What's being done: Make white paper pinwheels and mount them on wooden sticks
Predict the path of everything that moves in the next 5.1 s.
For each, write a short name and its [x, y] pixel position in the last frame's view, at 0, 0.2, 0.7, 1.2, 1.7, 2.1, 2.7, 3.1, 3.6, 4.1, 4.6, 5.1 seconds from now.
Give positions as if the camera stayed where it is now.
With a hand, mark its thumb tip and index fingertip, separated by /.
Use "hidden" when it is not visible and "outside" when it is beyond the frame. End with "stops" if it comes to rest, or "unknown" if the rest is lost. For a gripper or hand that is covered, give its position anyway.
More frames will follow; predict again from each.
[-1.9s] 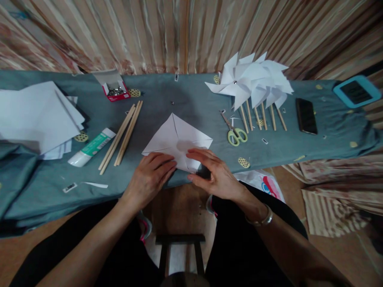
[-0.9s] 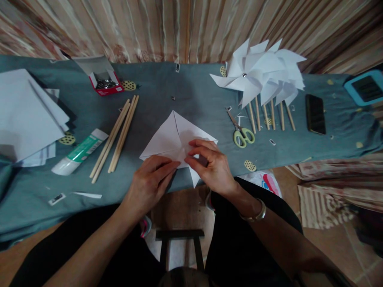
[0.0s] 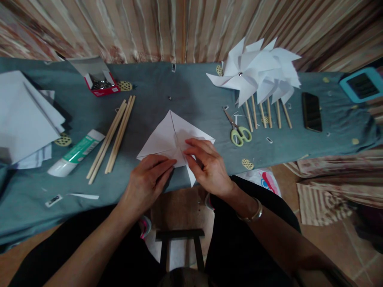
white paper sheet folded into a pinwheel: [177, 149] [176, 149] [177, 149] [176, 148] [178, 149] [176, 149] [170, 152] [169, 153] [176, 156] stops
left hand: [173, 169]/[177, 163] [172, 169]/[178, 163] [173, 169]/[177, 164] [173, 169]/[177, 163] [173, 169]/[175, 163] [161, 166]/[168, 158] [177, 182]/[180, 176] [176, 183]/[178, 180] [178, 191]/[180, 186] [178, 191]/[186, 177] stops
right hand: [190, 157]/[181, 155] [192, 162]/[177, 152] [189, 162]/[173, 151] [183, 161]/[169, 153] [199, 150]/[188, 130] [208, 140]/[200, 127] [208, 161]/[195, 155] [214, 163]/[196, 156] [197, 169]/[194, 169] [185, 159]/[183, 161] stops

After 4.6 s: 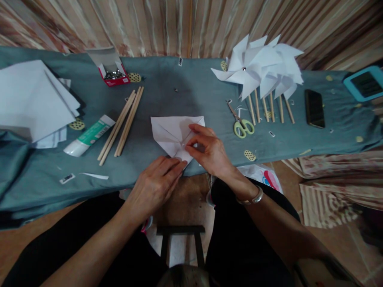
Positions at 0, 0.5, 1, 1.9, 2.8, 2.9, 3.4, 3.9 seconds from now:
right hand: [188, 147]/[186, 149] [187, 147]/[186, 149] [187, 147]/[186, 148] [187, 146]/[182, 147] [185, 153]/[176, 150] [184, 153]/[174, 151] [180, 154]/[171, 150] [203, 127]/[199, 110]

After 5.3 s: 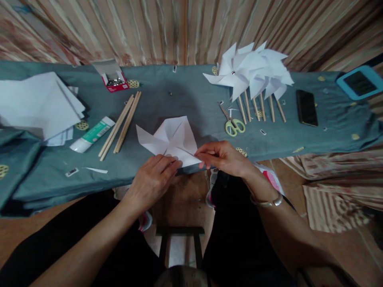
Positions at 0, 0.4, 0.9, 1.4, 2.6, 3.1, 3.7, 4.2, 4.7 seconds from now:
left hand: [176, 171]/[182, 164] [172, 172]/[179, 166] [172, 175]/[179, 168] [171, 176]/[177, 170] [170, 177]/[178, 166] stops
right hand: [197, 157]/[195, 161] [200, 161]/[185, 153] [184, 158]/[184, 158] [175, 153]/[175, 153] [174, 149]/[174, 151] [172, 150]/[174, 150] [172, 149]/[174, 151] [171, 149]/[175, 148] [173, 149]/[173, 148]

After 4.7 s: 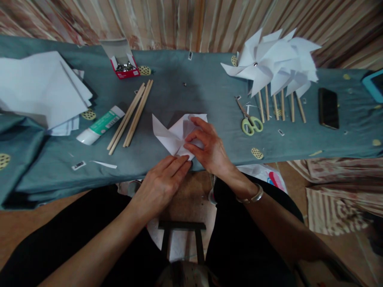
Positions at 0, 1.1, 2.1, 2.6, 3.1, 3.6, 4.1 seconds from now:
white paper sheet folded into a pinwheel: [183, 141] [182, 141] [182, 141] [182, 140] [182, 139] [184, 139] [191, 142]
left hand: [184, 175]/[191, 165] [184, 175]/[191, 163] [185, 174]/[192, 164] [185, 174]/[191, 165] [186, 170]/[191, 159] [185, 168]/[192, 158] [174, 151]/[180, 146]
right hand: [185, 145]/[186, 144] [189, 146]/[186, 145] [190, 147]/[181, 146] [190, 154]/[178, 145] [193, 153]/[177, 142] [202, 122]/[192, 113] [221, 141]/[217, 139]

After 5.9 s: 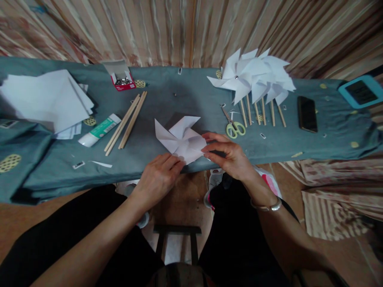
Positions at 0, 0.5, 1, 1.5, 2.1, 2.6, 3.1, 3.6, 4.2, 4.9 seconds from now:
left hand: [179, 168]/[184, 165] [182, 168]/[187, 162] [180, 166]/[185, 162] [179, 166]/[185, 156] [179, 167]/[185, 156] [179, 167]/[185, 157] [163, 155]/[167, 150] [160, 156]/[159, 150] [167, 149]/[176, 144] [173, 149]/[182, 144]
right hand: [205, 154]/[200, 153] [189, 146]/[186, 147] [184, 143]/[183, 145] [183, 142]/[182, 144] [183, 141]/[181, 141] [183, 142]/[179, 145] [189, 150]/[178, 143] [187, 147]/[178, 147] [185, 151]/[177, 144] [191, 149]/[177, 141]

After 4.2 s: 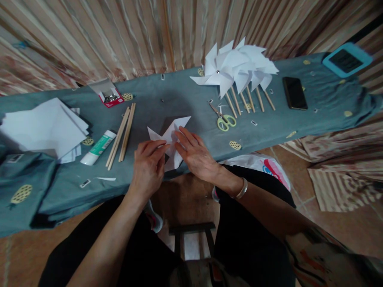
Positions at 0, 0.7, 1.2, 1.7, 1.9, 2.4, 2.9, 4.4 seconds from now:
left hand: [164, 154]/[172, 147] [169, 153]/[178, 146] [172, 153]/[179, 148] [173, 153]/[181, 146] [174, 154]/[181, 148] [174, 153]/[179, 148] [175, 153]/[180, 150] [185, 161]/[187, 162]
right hand: [182, 152]/[173, 147] [187, 150]/[172, 145] [192, 151]/[178, 141] [190, 152]/[179, 144] [190, 152]/[178, 143] [186, 150]/[177, 145] [187, 150]/[177, 144] [191, 155]/[181, 149]

